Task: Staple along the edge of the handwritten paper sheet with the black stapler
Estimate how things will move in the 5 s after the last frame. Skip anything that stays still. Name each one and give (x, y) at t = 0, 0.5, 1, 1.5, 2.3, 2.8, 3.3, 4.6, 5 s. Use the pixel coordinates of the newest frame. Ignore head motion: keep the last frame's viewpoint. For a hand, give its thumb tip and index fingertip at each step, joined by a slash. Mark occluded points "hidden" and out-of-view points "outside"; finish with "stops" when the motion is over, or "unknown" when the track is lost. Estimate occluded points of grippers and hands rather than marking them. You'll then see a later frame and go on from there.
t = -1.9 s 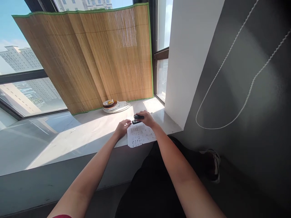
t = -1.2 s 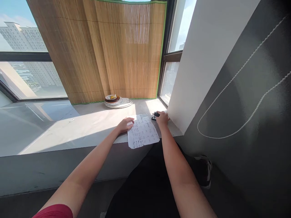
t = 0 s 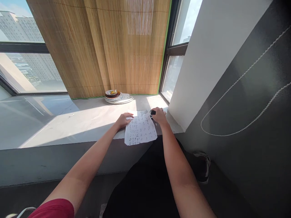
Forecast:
black stapler: (154, 113) (152, 114) (157, 114) (154, 114) (149, 114) stops
right hand: (153, 115)/(150, 112) (151, 118)/(148, 115) (150, 117)/(146, 111) (151, 110)/(149, 113) (147, 112)/(145, 111) stops

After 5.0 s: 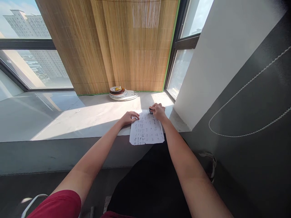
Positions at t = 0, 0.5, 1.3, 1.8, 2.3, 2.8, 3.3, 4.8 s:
black stapler: (153, 110) (153, 110) (153, 110) (153, 110) (153, 111) (154, 110) (162, 104) (146, 112)
left hand: (134, 119)/(139, 120) (135, 119)/(139, 120) (135, 119)/(139, 120) (135, 119)/(139, 120) (134, 119)/(139, 120) (134, 119)/(139, 120) (134, 119)/(139, 120) (114, 115)/(115, 113)
right hand: (152, 109)/(148, 109) (152, 109)/(148, 109) (152, 109)/(149, 109) (152, 109)/(148, 109) (152, 111)/(148, 112) (153, 111)/(148, 107) (162, 106)/(164, 98) (148, 109)/(147, 106)

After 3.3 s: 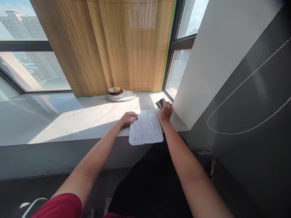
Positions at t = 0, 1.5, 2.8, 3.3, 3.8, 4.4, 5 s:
black stapler: (160, 104) (145, 112) (145, 112) (144, 111) (145, 112) stops
left hand: (134, 120)/(138, 120) (113, 116)/(114, 113) (131, 114)/(134, 115) (131, 114)/(134, 113) (131, 116)/(135, 112) (130, 116)/(134, 111) (131, 114)/(134, 111)
right hand: (161, 106)/(163, 98) (147, 109)/(146, 106) (138, 108)/(138, 110) (140, 115)/(143, 115) (143, 116)/(144, 114) unknown

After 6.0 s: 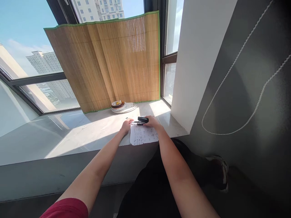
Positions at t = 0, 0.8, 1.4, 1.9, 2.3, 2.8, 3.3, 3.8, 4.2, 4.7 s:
black stapler: (143, 121) (133, 119) (139, 116) (147, 122) (147, 122) (147, 122) (147, 122) (147, 122) (144, 121) (142, 123)
left hand: (133, 124)/(134, 120) (120, 122)/(124, 118) (123, 123)/(124, 118) (131, 120)/(131, 118) unknown
right hand: (144, 124)/(144, 120) (135, 120)/(130, 121) (143, 120)/(140, 116) (134, 122)/(131, 121) (133, 124)/(129, 124) (137, 118)/(134, 120) (159, 116)/(159, 115) (154, 113)/(155, 114) (142, 121)/(143, 116) (142, 125)/(141, 122)

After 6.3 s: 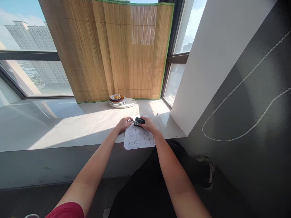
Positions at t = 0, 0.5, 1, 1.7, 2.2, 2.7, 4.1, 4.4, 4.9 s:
black stapler: (140, 122) (140, 122) (141, 121) (136, 124) (151, 115) (151, 117) (147, 117) stops
left hand: (132, 122)/(133, 122) (131, 122)/(133, 122) (129, 121)/(132, 120) (132, 124)/(133, 116) (134, 124)/(137, 124) (133, 125)/(136, 125) stops
right hand: (139, 124)/(138, 121) (139, 124)/(138, 121) (141, 123)/(139, 119) (136, 125)/(133, 123) (153, 116)/(150, 112) (152, 118)/(149, 114) (149, 118)/(143, 115) stops

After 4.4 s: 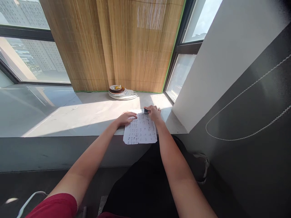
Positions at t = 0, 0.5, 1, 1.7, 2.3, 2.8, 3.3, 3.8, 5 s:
black stapler: (148, 111) (148, 111) (148, 111) (148, 111) (147, 111) (147, 111) (148, 111) (156, 107) (156, 116)
handwritten paper sheet: (140, 128) (140, 128) (140, 129) (140, 129) (140, 128) (139, 129) (139, 128) (139, 129) (153, 127)
left hand: (132, 120)/(137, 120) (131, 120)/(137, 120) (131, 120)/(137, 120) (131, 120)/(137, 120) (131, 120)/(136, 120) (130, 120)/(136, 120) (130, 120)/(136, 120) (130, 120)/(136, 119) (126, 113)/(129, 111)
right hand: (150, 111)/(143, 108) (150, 111)/(144, 108) (150, 111)/(143, 109) (150, 111)/(144, 109) (149, 112)/(143, 109) (150, 112)/(143, 109) (148, 114)/(142, 111) (159, 109)/(157, 102) (159, 110)/(157, 107)

